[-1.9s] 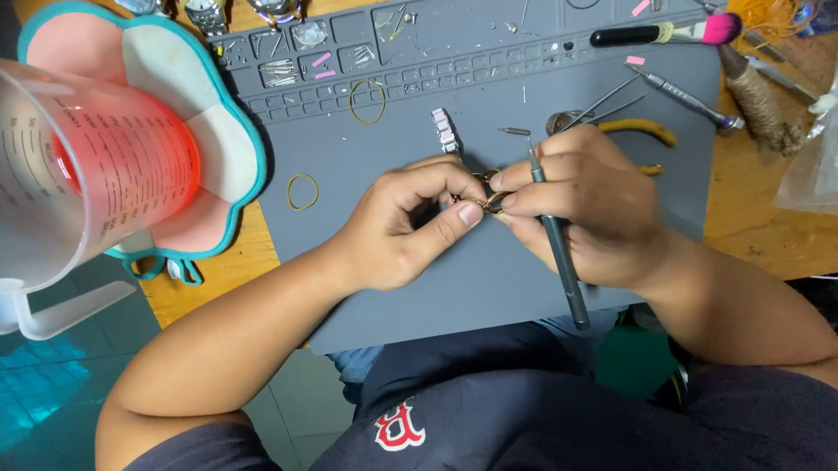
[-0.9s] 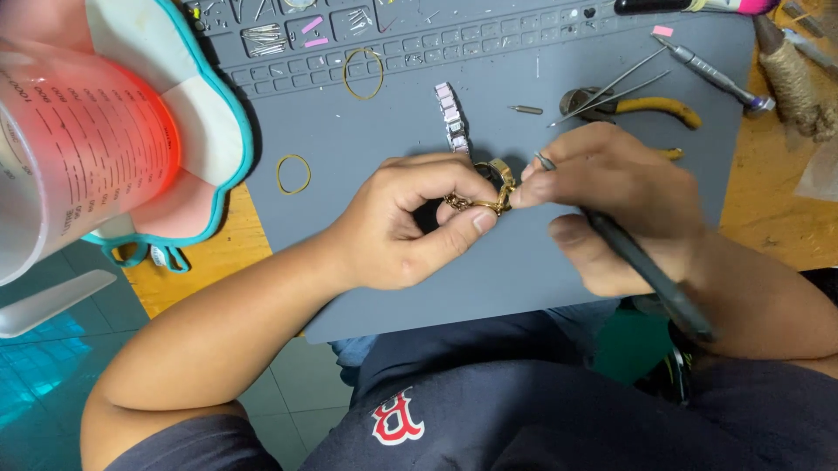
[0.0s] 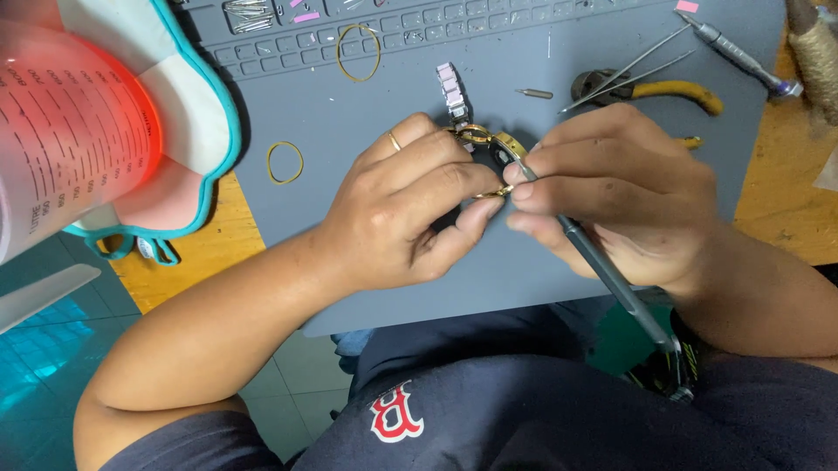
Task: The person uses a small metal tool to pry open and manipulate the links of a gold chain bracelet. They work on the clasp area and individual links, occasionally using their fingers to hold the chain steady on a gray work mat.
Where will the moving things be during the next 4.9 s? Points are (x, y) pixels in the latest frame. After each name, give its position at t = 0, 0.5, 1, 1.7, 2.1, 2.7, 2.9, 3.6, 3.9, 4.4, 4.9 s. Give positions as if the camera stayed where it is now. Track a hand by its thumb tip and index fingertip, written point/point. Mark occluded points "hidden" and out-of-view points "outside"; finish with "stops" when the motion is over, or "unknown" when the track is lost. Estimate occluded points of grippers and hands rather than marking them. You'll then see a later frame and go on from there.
gold chain bracelet watch: (498, 154) (488, 157) (489, 158) (494, 163) (494, 164) (491, 167) (492, 167) (494, 155) (488, 142) (482, 145) (481, 146)
black-handled pry tool: (602, 264) (650, 271) (649, 269) (667, 268) (664, 265) (666, 262) (665, 262) (646, 278) (612, 276) (608, 275) (599, 289)
left hand: (496, 197)/(497, 186) (484, 199)/(483, 191) (483, 201)/(486, 192) (481, 205)/(493, 200) (481, 205)/(493, 198) (480, 199)/(493, 197) (484, 200)/(493, 196) (488, 193)/(489, 186) (490, 186)/(488, 174) (488, 189)/(482, 178) (484, 197)/(480, 189)
right hand: (507, 207)/(518, 197) (522, 235)/(528, 206) (511, 233)/(524, 213) (523, 234)/(534, 218) (520, 231)/(536, 217) (515, 219)/(527, 211) (518, 217)/(527, 212) (526, 230)/(546, 213) (510, 220)/(518, 203) (505, 214)/(512, 204) (502, 225)/(511, 211)

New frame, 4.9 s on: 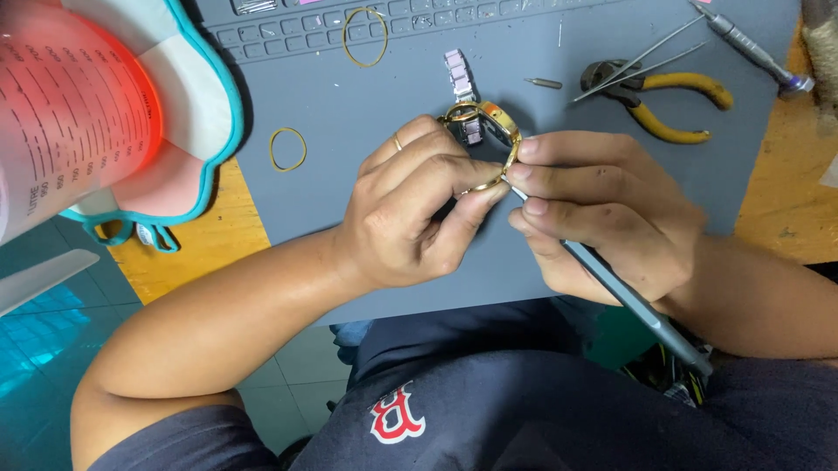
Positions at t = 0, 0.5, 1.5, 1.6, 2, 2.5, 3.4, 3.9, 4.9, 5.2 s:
gold chain bracelet watch: (495, 133) (498, 139) (506, 159) (509, 173) (520, 179) (522, 184) (516, 190) (517, 189) (491, 129) (498, 131)
black-handled pry tool: (613, 281) (616, 290) (627, 205) (608, 211) (623, 222) (621, 221) (613, 224) (605, 223) (532, 212) (532, 212)
small metal pin bit: (545, 82) (545, 82) (545, 82) (545, 82) (545, 82) (545, 82) (545, 82) (545, 82) (539, 87) (554, 117)
left hand: (498, 186)/(493, 178) (499, 194)/(499, 181) (473, 151)/(492, 170) (484, 157)/(494, 183) (491, 161)/(500, 199) (500, 171)/(500, 200) (493, 181)/(495, 203) (496, 191)/(502, 202) (474, 160)/(490, 153) (478, 163)/(494, 157)
right hand: (514, 215)/(524, 201) (516, 219)/(529, 212) (535, 201)/(564, 151) (514, 213)/(545, 140) (532, 189)/(549, 165) (541, 189)/(554, 170) (535, 197)/(552, 185) (549, 194)/(547, 189) (557, 79)/(562, 94) (563, 120)/(567, 121)

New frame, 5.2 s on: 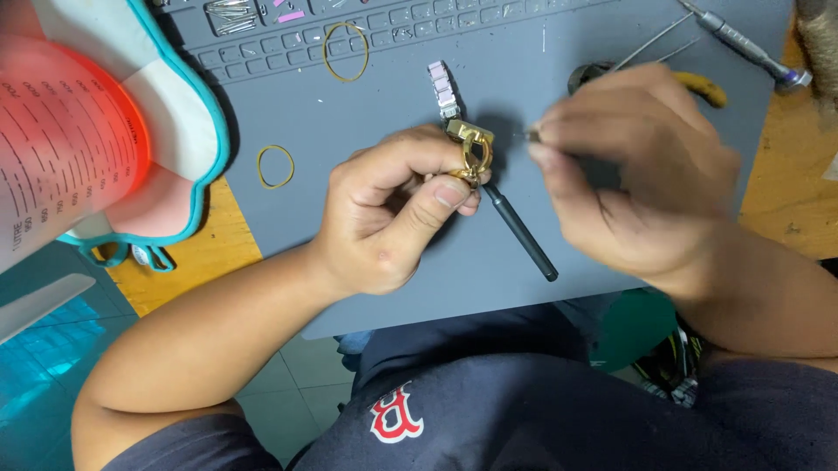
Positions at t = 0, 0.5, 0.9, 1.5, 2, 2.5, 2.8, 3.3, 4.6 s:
gold chain bracelet watch: (473, 150) (482, 156) (483, 159) (482, 159) (480, 162) (477, 166) (491, 149) (527, 127) (538, 107)
small metal pin bit: (529, 135) (509, 194) (509, 191) (509, 187) (511, 195) (507, 214) (523, 196) (547, 170) (562, 144)
silver and pink link watch: (445, 94) (445, 94) (445, 94) (445, 94) (445, 94) (445, 94) (445, 94) (445, 94) (486, 62)
left hand: (454, 183)/(471, 175) (470, 193)/(486, 179) (476, 193)/(490, 176) (481, 198)/(488, 183) (469, 204)/(488, 185) (467, 203)/(483, 186) (501, 193)/(508, 179) (508, 149)/(523, 154) (540, 114)/(533, 139)
right hand: (541, 135)/(545, 136) (522, 196)/(524, 183) (525, 198)/(521, 181) (521, 188)/(517, 179) (523, 199)/(524, 184) (522, 203)/(507, 172) (571, 168)/(576, 114) (558, 179)/(554, 171) (567, 158)/(563, 155)

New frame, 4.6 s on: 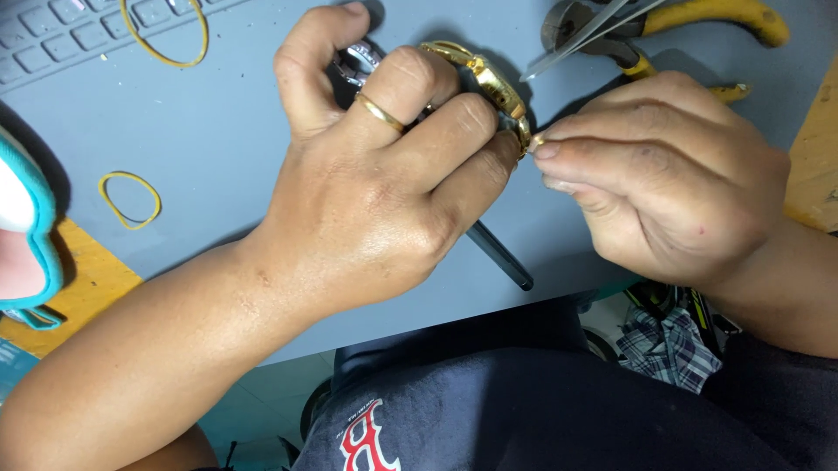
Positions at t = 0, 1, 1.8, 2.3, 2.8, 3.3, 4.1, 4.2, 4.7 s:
gold chain bracelet watch: (496, 92) (492, 91) (493, 90) (498, 94) (508, 96) (541, 200) (510, 198) (504, 202) (485, 268)
small metal pin bit: (537, 143) (534, 143) (534, 143) (531, 145) (578, 169) (657, 147) hidden hidden hidden
silver and pink link watch: (359, 63) (357, 63) (360, 66) (361, 71) (368, 68) (365, 79) (359, 97) stops
left hand: (500, 104)/(491, 142) (481, 108)/(477, 148) (481, 111)/(468, 160) (487, 113)/(460, 170) (487, 113)/(484, 156) (545, 246)/(519, 224) (474, 246)/(449, 267) (476, 249)/(442, 275) (453, 428)/(426, 419)
right hand: (545, 166)/(541, 155) (550, 163)/(540, 156) (542, 163)/(537, 150) (530, 170)/(529, 157) (579, 194)/(620, 187) (682, 145)/(685, 132) (617, 166)/(623, 142) (582, 144)/(581, 78) (598, 202)/(614, 197)

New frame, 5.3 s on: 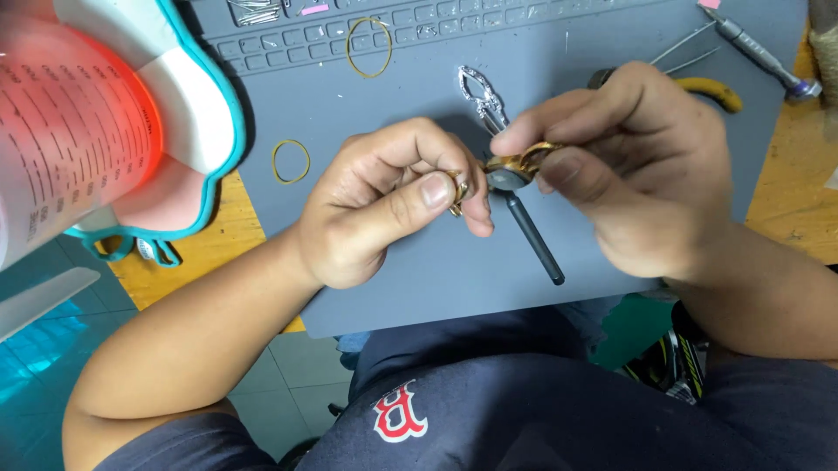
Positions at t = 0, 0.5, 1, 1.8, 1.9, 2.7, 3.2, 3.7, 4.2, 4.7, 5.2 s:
gold chain bracelet watch: (505, 173) (499, 175) (502, 198) (502, 190) (502, 187) (499, 186) (497, 189) (492, 191) (488, 196) (487, 204) (487, 209)
left hand: (445, 186)/(468, 193) (457, 165)/(463, 182) (439, 145)/(463, 169) (427, 130)/(453, 149) (424, 131)/(454, 142) (423, 137)/(449, 145) (427, 135)/(451, 149) (424, 138)/(453, 152) (440, 149)/(457, 164) (471, 209)/(489, 211) (472, 214)/(493, 218)
right hand: (552, 164)/(569, 143) (546, 144)/(567, 119) (552, 155)/(571, 123) (576, 130)/(608, 91) (582, 113)/(610, 83) (572, 123)/(608, 97) (565, 147)/(602, 116) (541, 167)/(577, 125) (530, 182)/(564, 137) (491, 215)/(502, 202) (481, 217)/(495, 209)

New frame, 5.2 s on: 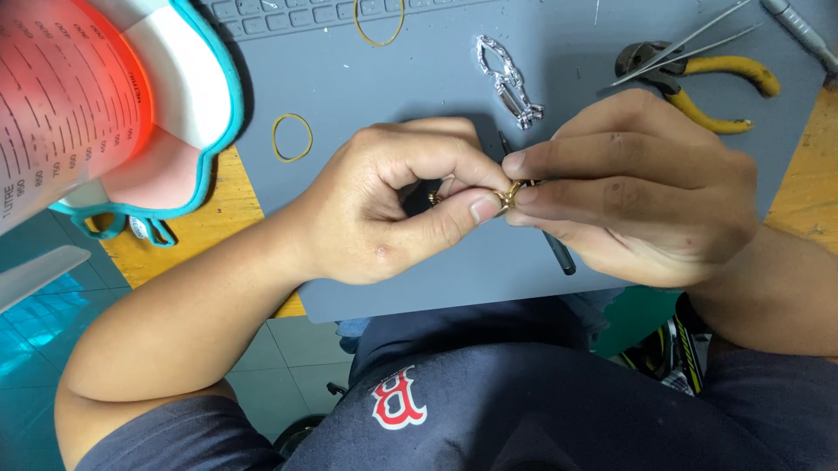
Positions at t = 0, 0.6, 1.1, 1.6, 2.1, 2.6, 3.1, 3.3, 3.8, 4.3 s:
gold chain bracelet watch: (508, 195) (511, 192) (501, 177) (500, 150) (494, 147) (490, 155) (485, 140) (485, 141) (493, 178) (492, 178)
metal tweezers: (683, 46) (683, 46) (683, 46) outside hidden hidden hidden hidden (687, 26) (687, 26)
left hand: (492, 200)/(514, 205) (497, 201)/(514, 205) (483, 193)/(474, 206) (473, 164)/(465, 179) (471, 156)/(463, 179) (466, 161)/(466, 183) (454, 137)/(466, 154) (457, 138)/(473, 156) (476, 170)/(491, 186) (476, 178)/(485, 190)
right hand: (501, 203)/(517, 195) (510, 202)/(514, 191) (673, 60)/(663, 61) (613, 73)/(628, 65) (597, 83)/(622, 74) (595, 80)/(618, 87) (613, 40)/(623, 60) (610, 51)/(618, 60) (510, 221)/(514, 194) (506, 206)/(513, 193)

